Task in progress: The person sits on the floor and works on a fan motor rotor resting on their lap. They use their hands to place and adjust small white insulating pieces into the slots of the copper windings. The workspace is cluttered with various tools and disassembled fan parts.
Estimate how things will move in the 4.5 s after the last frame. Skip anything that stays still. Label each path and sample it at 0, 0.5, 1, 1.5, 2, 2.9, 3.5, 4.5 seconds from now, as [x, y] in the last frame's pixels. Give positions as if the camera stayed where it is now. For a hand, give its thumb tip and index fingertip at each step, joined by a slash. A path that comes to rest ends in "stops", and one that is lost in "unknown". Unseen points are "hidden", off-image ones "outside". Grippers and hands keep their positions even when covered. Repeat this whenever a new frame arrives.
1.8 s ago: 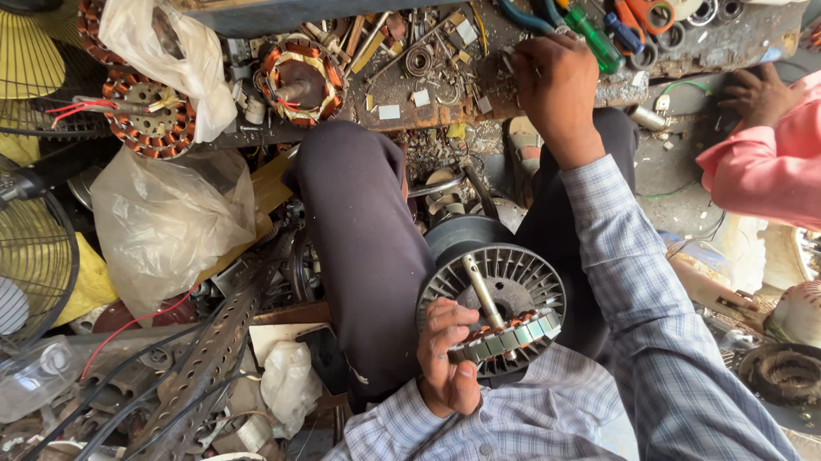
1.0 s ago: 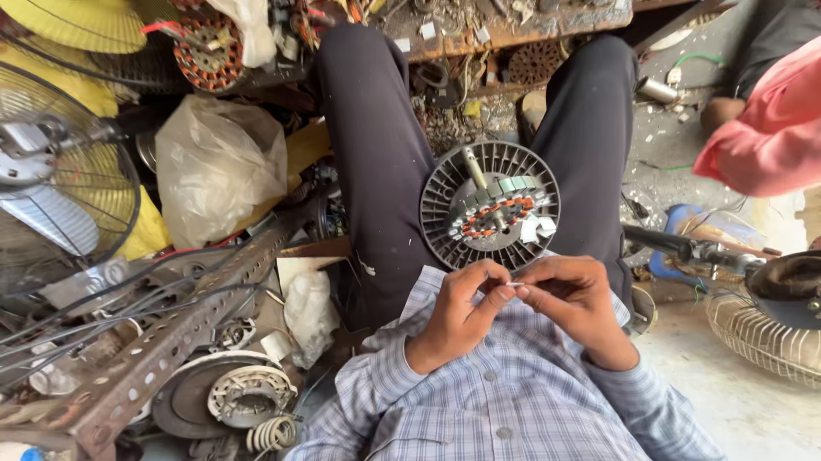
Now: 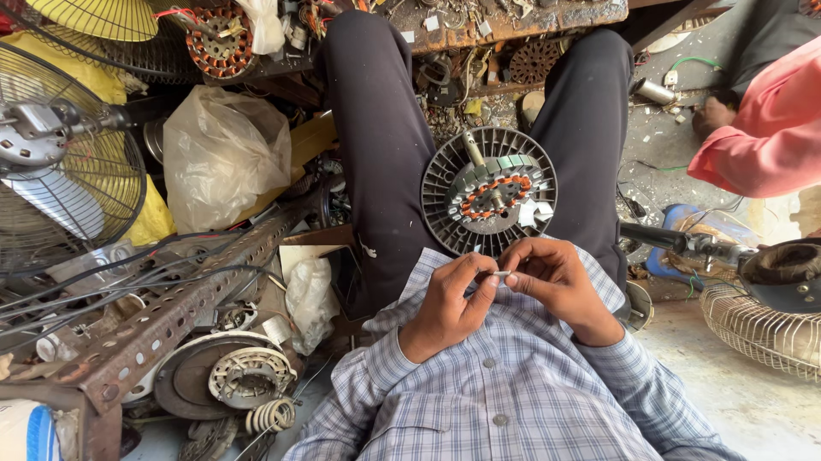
small white insulating piece: [502, 274] [502, 274] [500, 270] [498, 270] [495, 270] [499, 270] hidden [516, 192]
left hand: [498, 275]/[496, 273] [499, 286]/[494, 282] [499, 271]/[488, 280] [495, 270]/[489, 275] [494, 266]/[489, 268] [502, 267]/[490, 263] [484, 260]/[473, 261] [479, 186]/[485, 150]
right hand: [507, 281]/[506, 274] [507, 275]/[504, 268] [509, 269]/[513, 270] [508, 270]/[506, 275] [506, 267]/[509, 273] [517, 264]/[516, 266] [497, 267]/[493, 250] [508, 193]/[526, 189]

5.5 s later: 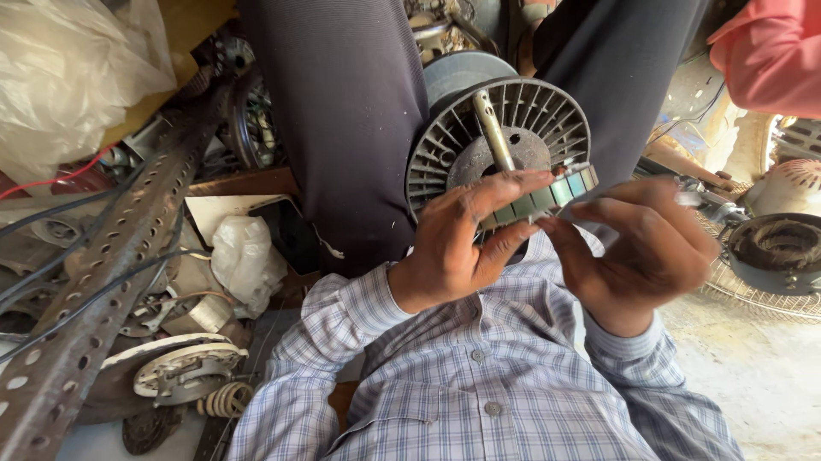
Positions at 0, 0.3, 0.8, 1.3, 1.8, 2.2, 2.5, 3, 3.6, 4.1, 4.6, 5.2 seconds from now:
fan motor rotor with copper windings and steel shaft: [529, 197] [523, 199] [520, 198] [521, 204] [518, 197] [526, 193] [526, 192] [522, 196] [521, 199] [514, 185] [508, 183] [523, 188]
left hand: [535, 227]/[518, 184] [537, 220]/[507, 174] [525, 220]/[495, 192] [521, 233]/[487, 180] [516, 227]/[498, 169] [515, 225]/[496, 160] [518, 226]/[505, 177] [517, 228]/[497, 187] [515, 230]/[516, 169] [512, 221]/[489, 168] [495, 224]/[471, 159] [457, 218]/[426, 165]
right hand: [546, 206]/[577, 199] [539, 196]/[563, 177] [531, 203]/[560, 182] [537, 212]/[566, 185] [536, 207]/[569, 179] [513, 227]/[536, 225] [516, 220]/[542, 225] [511, 218]/[537, 231] [517, 219]/[537, 231] [547, 228]/[570, 212] outside outside

